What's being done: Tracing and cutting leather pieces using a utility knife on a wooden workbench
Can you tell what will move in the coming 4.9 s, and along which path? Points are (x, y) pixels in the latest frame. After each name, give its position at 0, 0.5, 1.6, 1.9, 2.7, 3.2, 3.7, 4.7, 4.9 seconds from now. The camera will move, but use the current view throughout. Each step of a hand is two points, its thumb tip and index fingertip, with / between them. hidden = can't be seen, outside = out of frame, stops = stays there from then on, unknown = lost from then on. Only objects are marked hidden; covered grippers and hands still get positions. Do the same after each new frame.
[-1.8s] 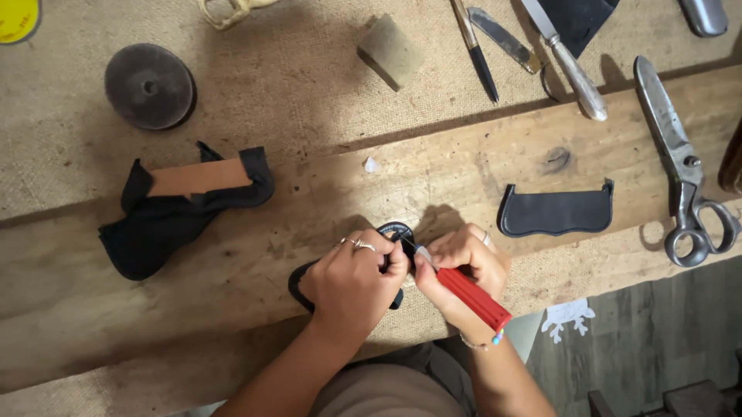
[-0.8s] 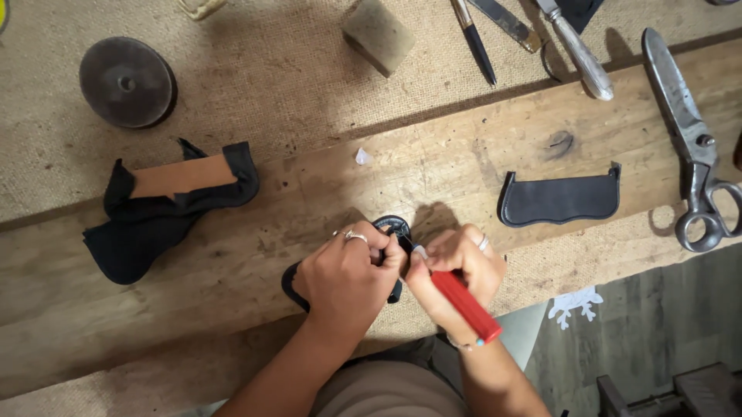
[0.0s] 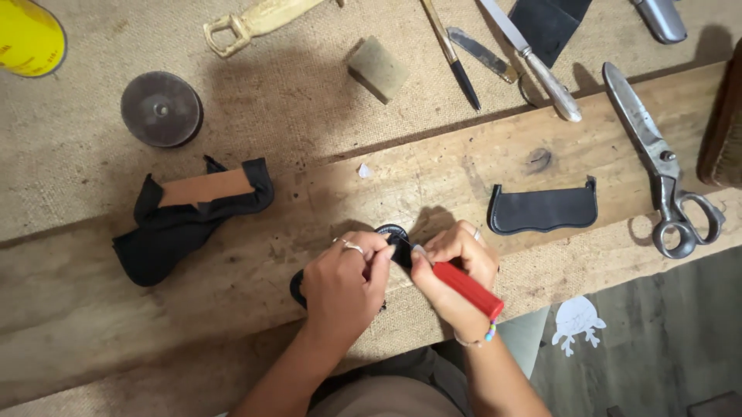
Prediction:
red-handled utility knife: (457, 281) (462, 277) (440, 291) (443, 296) (577, 313) outside (486, 291) (440, 267) (439, 267)
tan leather piece with black folded edging: (349, 265) (348, 266) (347, 269) (347, 270) (356, 266) (348, 270) (348, 248) stops
left hand: (388, 249)/(383, 250) (388, 242)/(385, 248) (382, 240)/(380, 257) (382, 241)/(379, 253) (414, 267)/(415, 276) (458, 327)/(461, 327) (384, 249)/(393, 237) (374, 234)/(377, 217) (374, 235)/(379, 217)
right hand: (418, 248)/(440, 267) (419, 247)/(444, 265) (407, 251)/(429, 276) (413, 251)/(431, 275) (524, 272)/(550, 294) (573, 386)/(608, 384) (441, 266)/(461, 271) (399, 241)/(419, 253) (397, 241)/(417, 253)

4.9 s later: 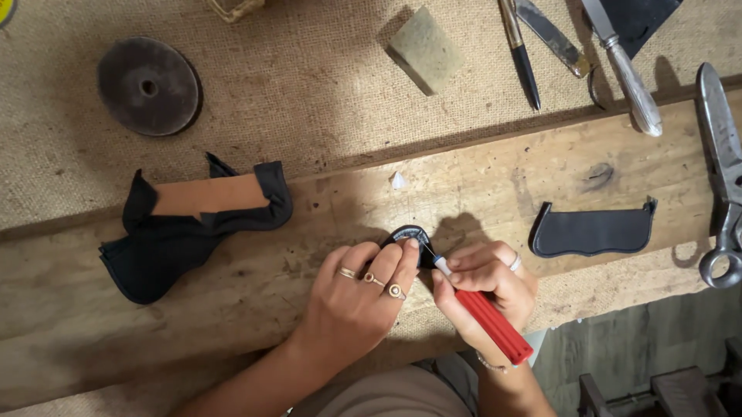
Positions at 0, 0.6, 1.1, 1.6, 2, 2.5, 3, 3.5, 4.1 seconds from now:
red-handled utility knife: (482, 310) (481, 310) (474, 314) (482, 316) (473, 314) (472, 317) (471, 314) (468, 317) (507, 317)
left hand: (409, 265)/(415, 243) (417, 249)/(416, 244) (416, 248)/(418, 244) (418, 249)/(417, 250) (417, 250)/(417, 247) (418, 253)/(417, 248) (413, 249)/(411, 249) (403, 243)/(407, 253) (423, 257)/(418, 241)
right hand: (434, 272)/(457, 289) (433, 271)/(453, 289) (432, 266)/(454, 292) (442, 272)/(458, 292) (432, 273)/(447, 284) (431, 275)/(447, 289) (431, 274)/(447, 287) (429, 271)/(444, 288) (468, 274)/(491, 288)

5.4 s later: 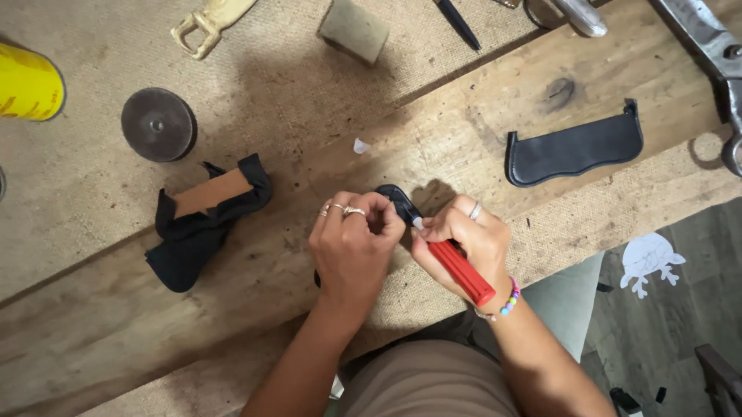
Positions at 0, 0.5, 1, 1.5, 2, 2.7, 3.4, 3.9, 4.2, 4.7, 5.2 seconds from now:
red-handled utility knife: (453, 263) (470, 257) (489, 230) (486, 241) (470, 257) (469, 264) (465, 257) (466, 256) (464, 255) (478, 260) (465, 274)
left hand: (383, 205)/(372, 217) (383, 211)/(379, 211) (393, 213)/(393, 200) (395, 209)/(384, 209) (383, 207)/(381, 215) stops
right hand: (414, 229)/(431, 241) (427, 233)/(445, 241) (438, 215)/(462, 219) (425, 223)/(449, 227) (406, 223)/(425, 235) (411, 218)/(435, 238) (403, 218)/(419, 229) (404, 218)/(423, 230) (403, 218)/(421, 229) (417, 223)/(432, 234) (413, 232)/(424, 241)

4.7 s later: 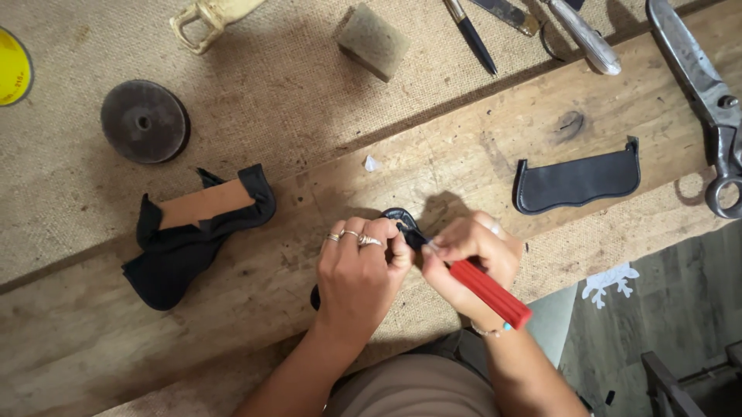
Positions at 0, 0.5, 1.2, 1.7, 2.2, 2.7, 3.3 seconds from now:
red-handled utility knife: (478, 284) (466, 298) (467, 306) (472, 312) (512, 296) (450, 264) (450, 264)
left hand: (388, 230)/(389, 243) (388, 228)/(388, 241) (390, 225)/(389, 238) (389, 225)/(387, 237) (393, 238)/(392, 244) (402, 272)/(399, 274) (410, 253)/(392, 259)
right hand: (424, 247)/(439, 259) (421, 256)/(433, 267) (427, 257)/(439, 277) (433, 264)/(447, 284) (482, 251)/(478, 248) (445, 258)/(427, 245) (448, 255)/(416, 235)

